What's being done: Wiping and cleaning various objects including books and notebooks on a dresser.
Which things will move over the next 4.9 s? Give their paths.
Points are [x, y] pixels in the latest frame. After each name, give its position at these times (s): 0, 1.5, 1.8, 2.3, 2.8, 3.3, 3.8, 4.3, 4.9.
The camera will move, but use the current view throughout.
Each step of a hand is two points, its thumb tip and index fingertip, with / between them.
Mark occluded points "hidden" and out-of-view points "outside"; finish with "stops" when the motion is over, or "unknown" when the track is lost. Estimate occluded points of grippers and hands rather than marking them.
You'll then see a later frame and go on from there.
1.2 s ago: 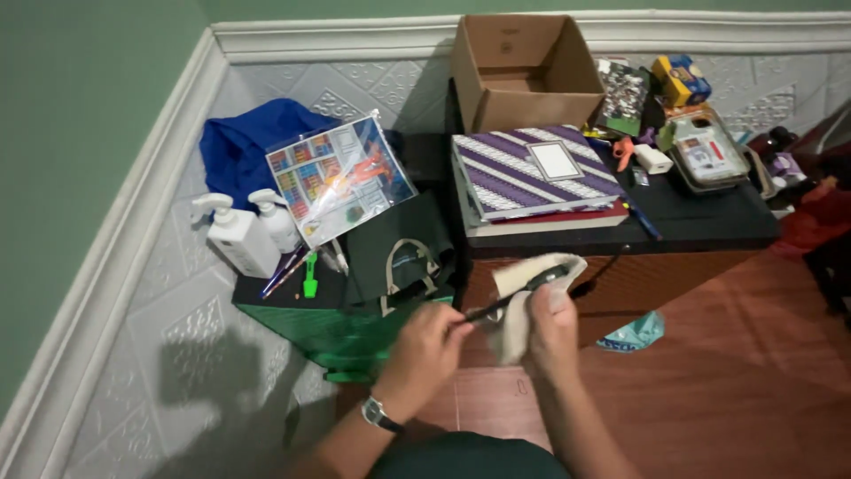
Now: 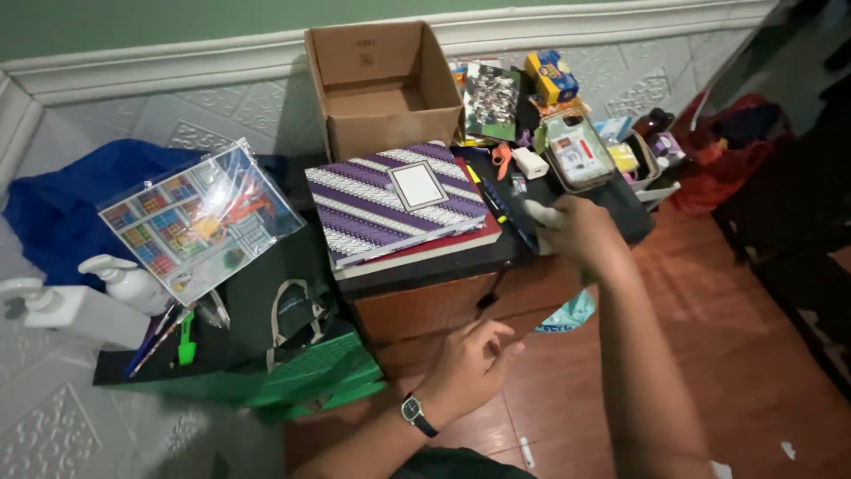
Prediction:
cream cleaning cloth: [545, 221] [440, 301] [295, 396] [278, 409] [270, 357] [334, 342] [368, 350] [394, 378] [386, 333]
slim copper pen with clear cap: [158, 342] [158, 342] [158, 342] [177, 333] [290, 337] [348, 332] [391, 313] [362, 372] [403, 332]
left hand: [519, 348]/[507, 334] [293, 333]/[297, 334] [150, 347]/[148, 342] [161, 350]/[161, 347] [274, 376]/[265, 369] [340, 377]/[328, 362] [357, 390]/[358, 375] [337, 382]/[323, 360] [365, 375]/[374, 363]
right hand: [544, 228]/[559, 213] [445, 292]/[450, 264] [281, 400]/[283, 387] [261, 403]/[263, 392] [292, 349]/[276, 351] [340, 361]/[335, 352] [384, 347]/[370, 343] [376, 392]/[396, 395] [397, 360]/[396, 339]

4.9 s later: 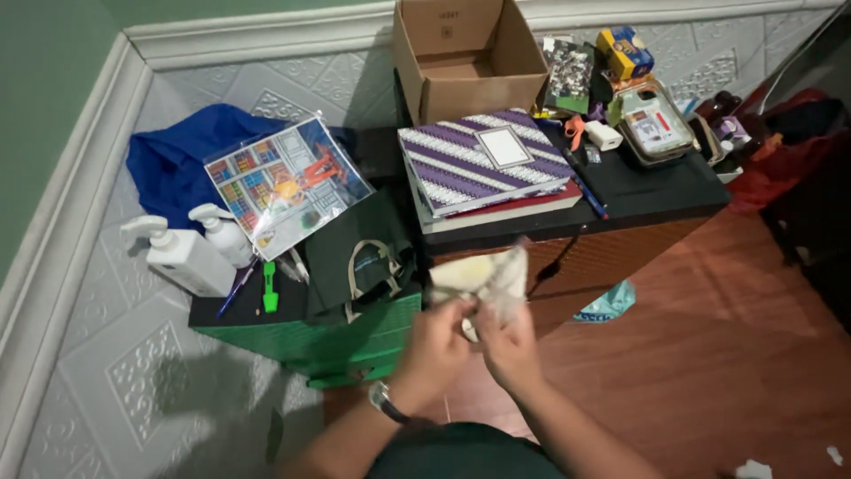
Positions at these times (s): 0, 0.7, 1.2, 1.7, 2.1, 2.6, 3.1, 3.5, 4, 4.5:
cream cleaning cloth: [481, 282] [480, 293] [503, 329] [543, 276] [576, 282] [636, 189] [628, 184] [653, 179] [450, 313] [381, 328]
slim copper pen with clear cap: [499, 282] hidden hidden [533, 292] [594, 264] [616, 172] [604, 175] [595, 182] stops
left hand: [466, 316]/[473, 307] [474, 318]/[477, 314] [476, 301]/[484, 278] [500, 332]/[494, 332] [550, 306]/[543, 315] [593, 293]/[582, 299] [585, 288]/[571, 302] [568, 283]/[555, 297] [278, 287]/[268, 292] [285, 289]/[267, 294]
right hand: [494, 306]/[488, 289] [486, 302]/[478, 298] [496, 303]/[496, 306] [568, 278]/[538, 270] [560, 293]/[558, 284] [623, 191]/[641, 185] [599, 196]/[615, 175] [637, 167]/[661, 167] [442, 307]/[449, 322] [367, 322]/[378, 338]

